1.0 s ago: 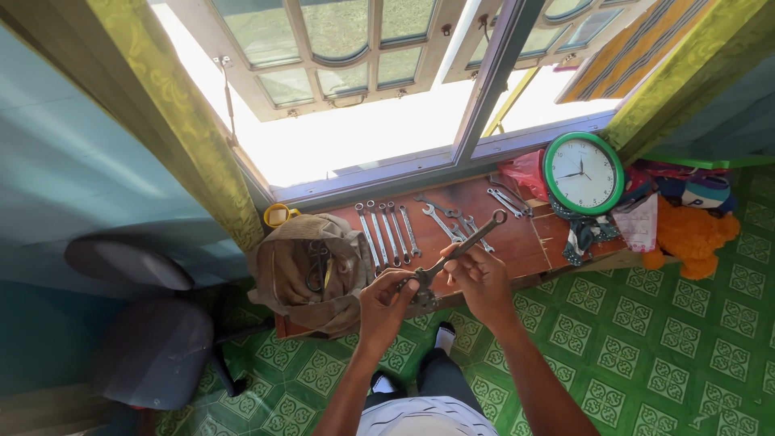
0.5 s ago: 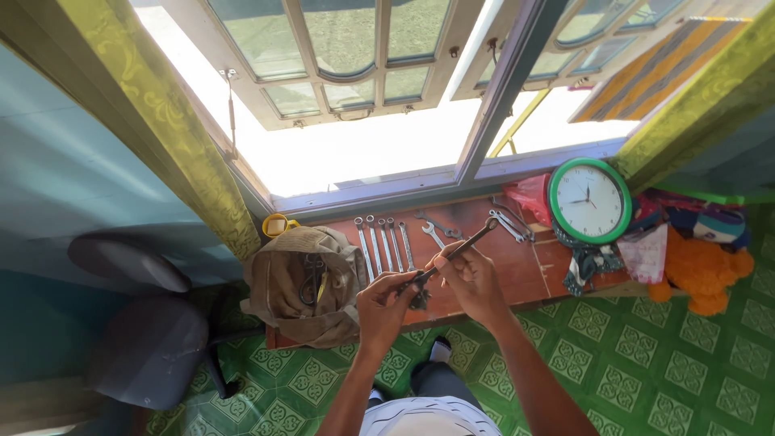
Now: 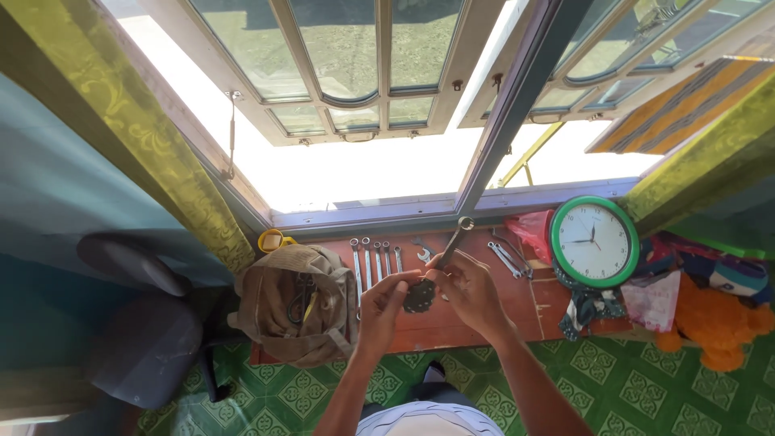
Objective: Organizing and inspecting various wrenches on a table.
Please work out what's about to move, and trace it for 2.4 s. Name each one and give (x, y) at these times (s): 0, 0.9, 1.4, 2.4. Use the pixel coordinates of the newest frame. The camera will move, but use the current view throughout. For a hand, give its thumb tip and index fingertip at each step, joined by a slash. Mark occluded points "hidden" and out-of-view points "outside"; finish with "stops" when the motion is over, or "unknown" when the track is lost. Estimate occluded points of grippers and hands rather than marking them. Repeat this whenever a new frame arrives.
dark combination wrench: (446, 252) (442, 237) (404, 239) (364, 269)
left hand: (405, 286)/(415, 272) (436, 271)/(432, 261) (414, 266)/(408, 248) (357, 280)/(351, 258)
right hand: (430, 273)/(430, 268) (437, 259)/(422, 250) (421, 279)/(427, 263) (372, 313)/(366, 308)

